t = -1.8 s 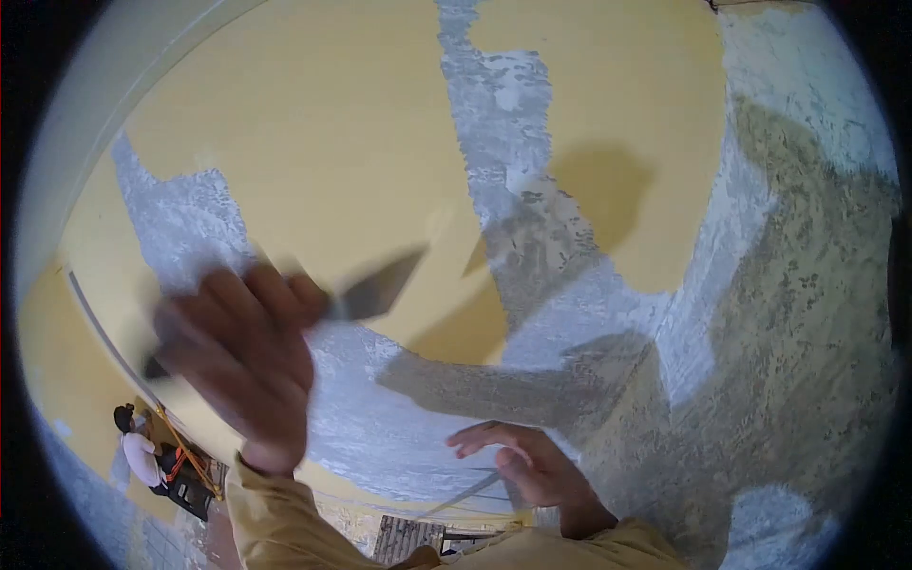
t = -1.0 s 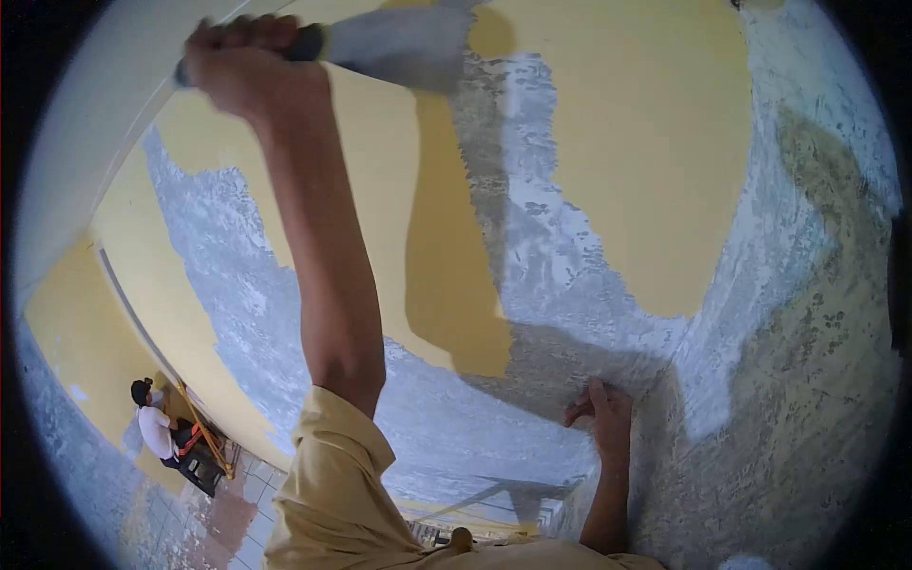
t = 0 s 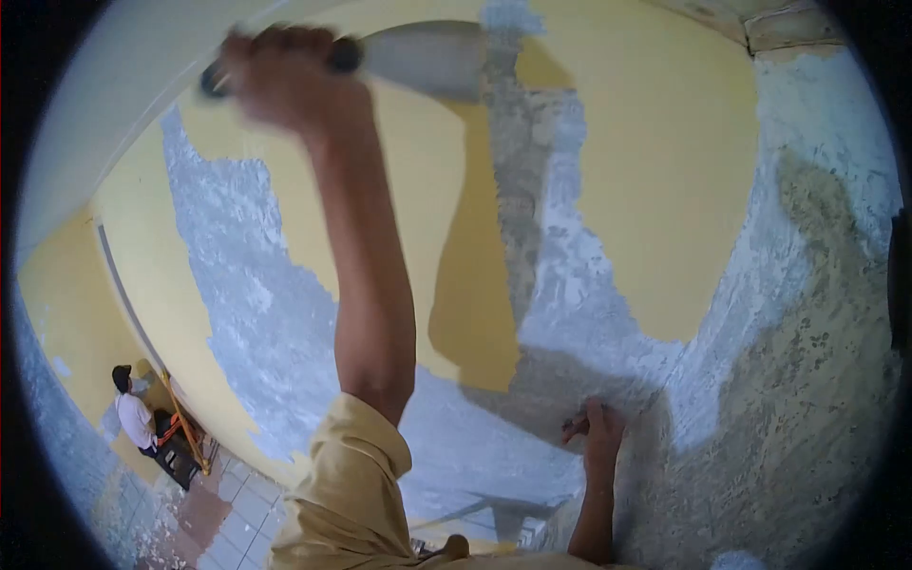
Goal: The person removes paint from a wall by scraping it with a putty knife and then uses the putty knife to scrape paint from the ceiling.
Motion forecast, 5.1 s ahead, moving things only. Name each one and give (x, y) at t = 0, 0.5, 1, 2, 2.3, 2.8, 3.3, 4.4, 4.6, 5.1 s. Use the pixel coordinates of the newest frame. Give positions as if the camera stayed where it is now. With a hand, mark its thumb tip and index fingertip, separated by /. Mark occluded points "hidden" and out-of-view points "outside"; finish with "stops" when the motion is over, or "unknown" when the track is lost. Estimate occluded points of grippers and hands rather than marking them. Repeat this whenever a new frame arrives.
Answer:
putty knife with black and yellow handle: (368, 54) (396, 49) (376, 44) (425, 38) (380, 45) (375, 50) (426, 52) (408, 48) (396, 50) (426, 63)
left hand: (241, 37)/(274, 36) (240, 29)/(259, 37) (266, 20)/(288, 28) (272, 9)/(290, 9) (240, 27)/(265, 18) (261, 29)/(289, 26) (289, 27)/(312, 29) (292, 12)/(328, 26) (288, 23)/(322, 27) (298, 29)/(326, 48)

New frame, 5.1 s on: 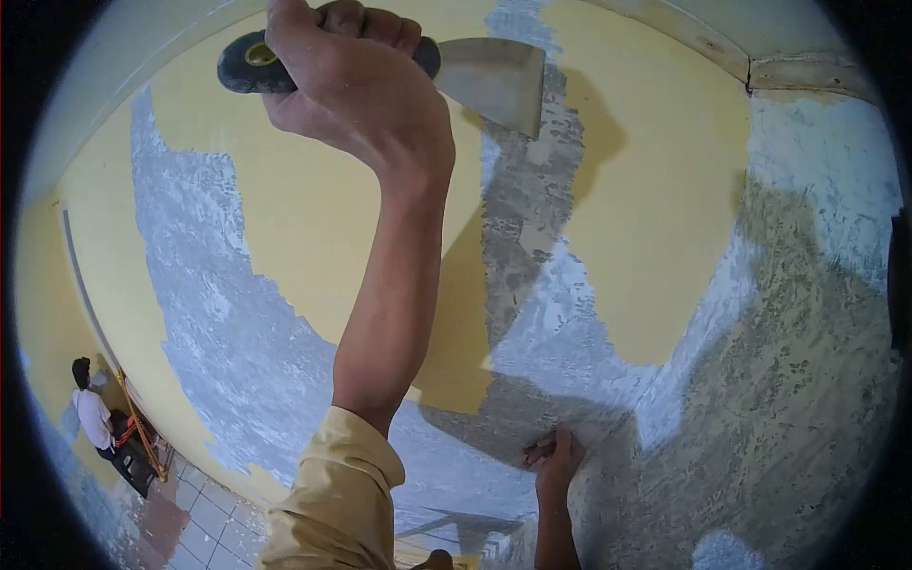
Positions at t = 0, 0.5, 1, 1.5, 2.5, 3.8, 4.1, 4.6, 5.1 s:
putty knife with black and yellow handle: (439, 61) (447, 53) (435, 60) (485, 72) (458, 43) (486, 56) (464, 51) (477, 68) (529, 101)
left hand: outside/(328, 28) outside/(327, 1) (292, 5)/(325, 17) outside outside outside outside outside/(367, 22) outside/(404, 17)

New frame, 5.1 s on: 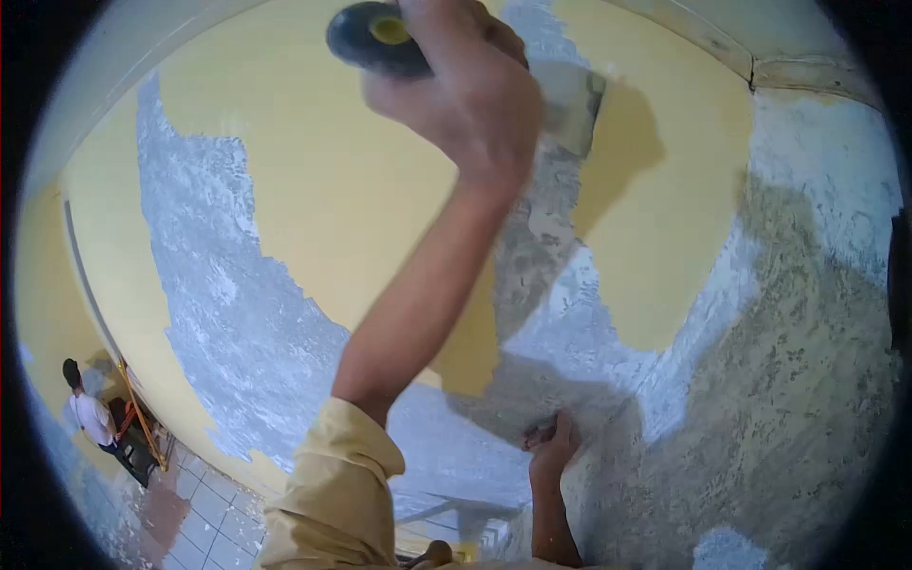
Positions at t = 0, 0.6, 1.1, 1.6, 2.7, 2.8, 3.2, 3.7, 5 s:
putty knife with black and yellow handle: (547, 91) (558, 105) (520, 59) (541, 83) (568, 105) (555, 99) (526, 86) (564, 121) (597, 149)
left hand: outside/(431, 8) outside outside outside/(399, 11) outside/(470, 10) outside/(478, 14) outside/(453, 10) outside/(472, 14) outside

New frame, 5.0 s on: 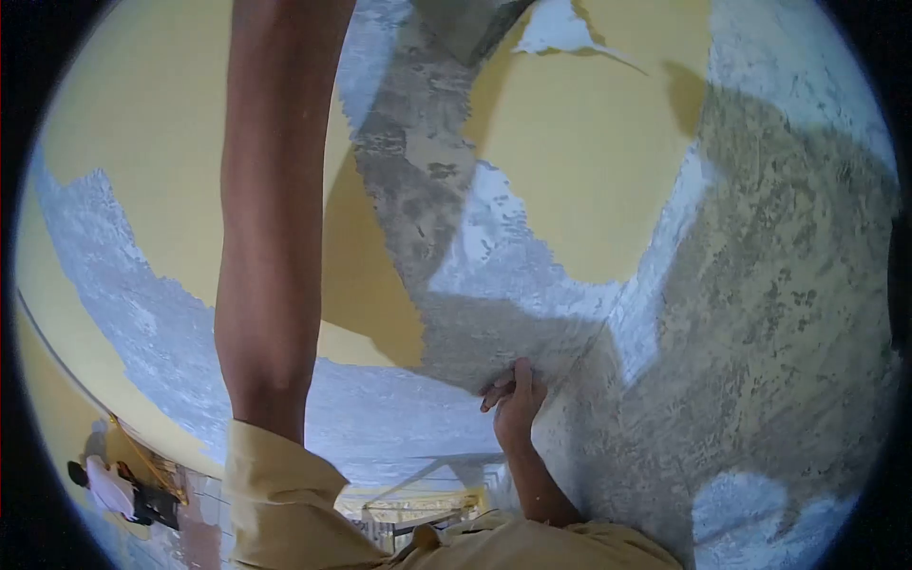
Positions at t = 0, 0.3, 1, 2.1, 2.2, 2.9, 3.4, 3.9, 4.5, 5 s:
putty knife with black and yellow handle: (463, 20) (469, 15) (484, 4) (268, 41) (334, 48) (256, 82) (230, 269) (262, 489) (318, 492) (330, 500)

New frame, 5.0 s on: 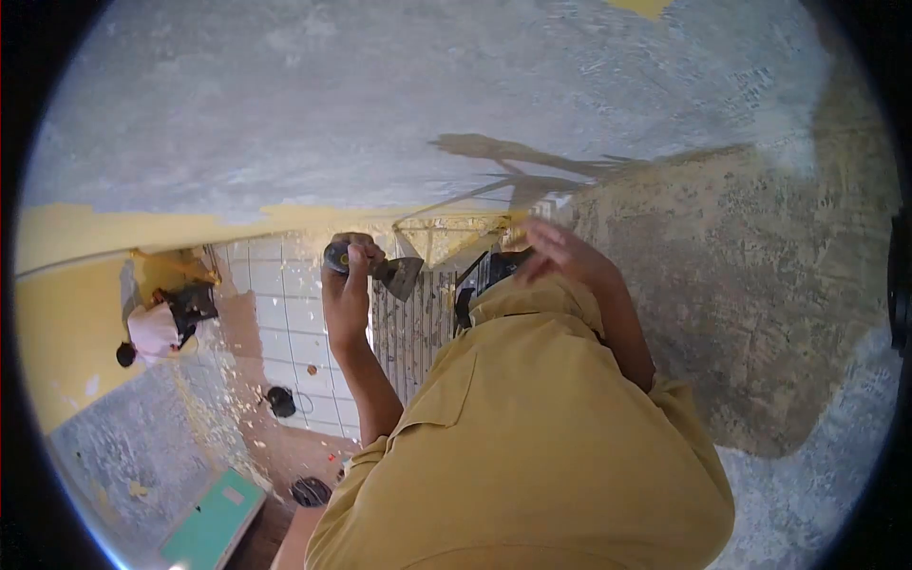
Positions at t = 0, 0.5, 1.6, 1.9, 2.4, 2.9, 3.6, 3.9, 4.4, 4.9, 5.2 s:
putty knife with black and yellow handle: (382, 271) (406, 261) (768, 271) (754, 235) hidden (836, 184) (840, 176) (836, 171) (842, 175) (857, 182) (862, 186)
left hand: (354, 242)/(364, 247) (376, 229)/(384, 231) (558, 548)/(631, 504) (176, 523)/outside (565, 146)/(588, 132) (830, 183)/(819, 139) (872, 160)/(848, 154) (874, 156)/(851, 167) unknown
right hand: (534, 221)/(522, 219) (521, 246)/(543, 211) (742, 235)/(705, 227) (780, 222)/(738, 222) unknown

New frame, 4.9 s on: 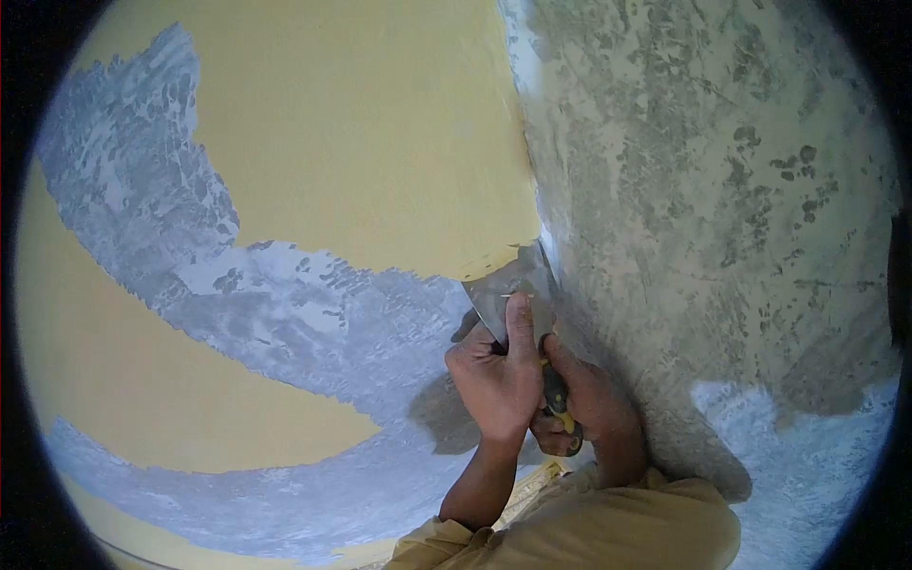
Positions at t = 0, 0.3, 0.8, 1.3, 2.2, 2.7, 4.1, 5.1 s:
putty knife with black and yellow handle: (532, 348) (536, 344) (535, 360) (531, 348) (492, 309) (529, 362) (526, 346) (525, 348)
left hand: (516, 295)/(528, 326) (520, 289)/(523, 317) (526, 313)/(530, 350) (514, 292)/(520, 318) (471, 228)/(470, 277) (520, 310)/(536, 333) (510, 293)/(521, 318) (501, 287)/(527, 302)
right hand: (548, 339)/(543, 403) (552, 331)/(544, 396) (551, 348)/(554, 415) (562, 316)/(533, 369) (507, 280)/(476, 359) (553, 346)/(519, 403) (543, 320)/(509, 376) (548, 311)/(522, 361)

